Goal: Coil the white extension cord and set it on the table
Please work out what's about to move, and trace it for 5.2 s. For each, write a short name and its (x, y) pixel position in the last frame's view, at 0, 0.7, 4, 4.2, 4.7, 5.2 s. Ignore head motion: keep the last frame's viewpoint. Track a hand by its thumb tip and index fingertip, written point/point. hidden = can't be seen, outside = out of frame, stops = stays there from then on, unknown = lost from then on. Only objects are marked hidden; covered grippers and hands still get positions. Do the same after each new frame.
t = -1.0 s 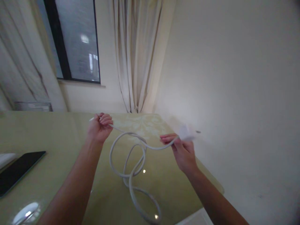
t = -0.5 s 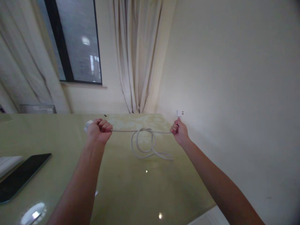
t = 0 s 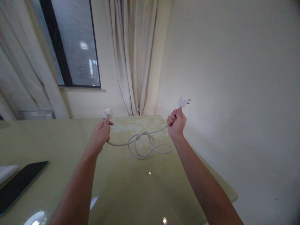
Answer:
white extension cord: (143, 141) (149, 147) (134, 117) (132, 118) (135, 120) (137, 123)
right hand: (181, 105)/(175, 115) (191, 108)/(177, 115) (135, 117)/(135, 119) (132, 118)/(133, 120) (136, 115)/(137, 119) (140, 114)/(140, 121)

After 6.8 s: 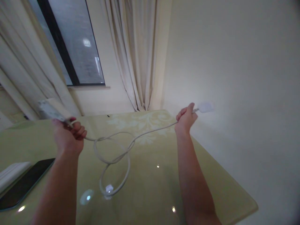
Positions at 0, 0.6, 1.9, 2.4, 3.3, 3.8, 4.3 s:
white extension cord: (120, 150) (108, 151) (118, 163) (125, 161) (127, 165) stops
left hand: (54, 114)/(74, 122) (72, 112)/(92, 114) (38, 108)/(72, 122) (126, 135)/(121, 137) (124, 152)/(121, 141) (121, 152)/(120, 145) unknown
right hand: (192, 102)/(183, 113) (105, 146)/(110, 148) (188, 105)/(178, 110) (200, 104)/(185, 110) (200, 103)/(185, 110) stops

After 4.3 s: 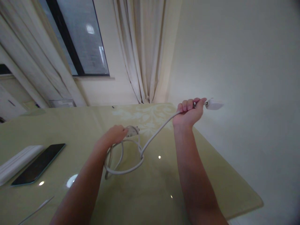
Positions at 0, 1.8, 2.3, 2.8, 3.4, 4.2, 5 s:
white extension cord: (131, 155) (139, 129) (144, 124) (149, 129) (148, 125) (152, 129) (138, 126)
right hand: (210, 95)/(195, 102) (147, 109)/(145, 107) unknown

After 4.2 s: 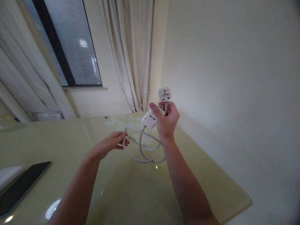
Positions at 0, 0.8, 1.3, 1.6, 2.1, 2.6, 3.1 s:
white extension cord: (146, 137) (132, 136) (139, 127) (139, 131) (124, 136) (123, 132) (123, 130)
left hand: (129, 133)/(129, 136) (100, 112)/(99, 129) (122, 130)/(119, 137) (107, 134)/(102, 141) (109, 132)/(108, 130) (117, 124)/(116, 118) (120, 122)/(115, 117)
right hand: (151, 102)/(160, 105) (178, 98)/(177, 106) (195, 97)/(195, 103) (198, 96)/(197, 103) (128, 122)/(134, 115) (124, 127)/(127, 122) (121, 128)/(122, 119)

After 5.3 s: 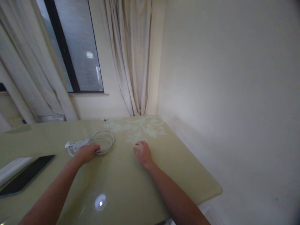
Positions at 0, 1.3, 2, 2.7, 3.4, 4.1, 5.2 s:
white extension cord: hidden hidden (108, 122) (134, 126) (126, 127) (125, 125) (114, 120)
right hand: (135, 148)/(135, 145) (134, 144)/(138, 149) (126, 119)/(122, 128) (154, 115)/(146, 117) (140, 109)/(137, 107) (147, 104)/(147, 118) (151, 105)/(150, 105)

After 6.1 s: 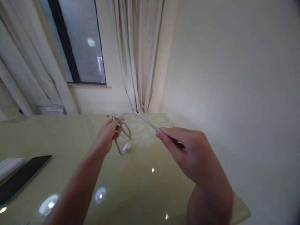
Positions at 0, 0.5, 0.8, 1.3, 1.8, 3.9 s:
white extension cord: (124, 126) (126, 126) (122, 128) (111, 127) (122, 129) (112, 127)
left hand: (123, 121)/(123, 121) (122, 117)/(126, 119) (127, 118)/(127, 120) (119, 117)/(119, 116) unknown
right hand: (158, 135)/(158, 142) (163, 132)/(168, 144) (149, 139)/(155, 149) (152, 141)/(155, 147) (147, 135)/(149, 142) (124, 135)/(125, 128)

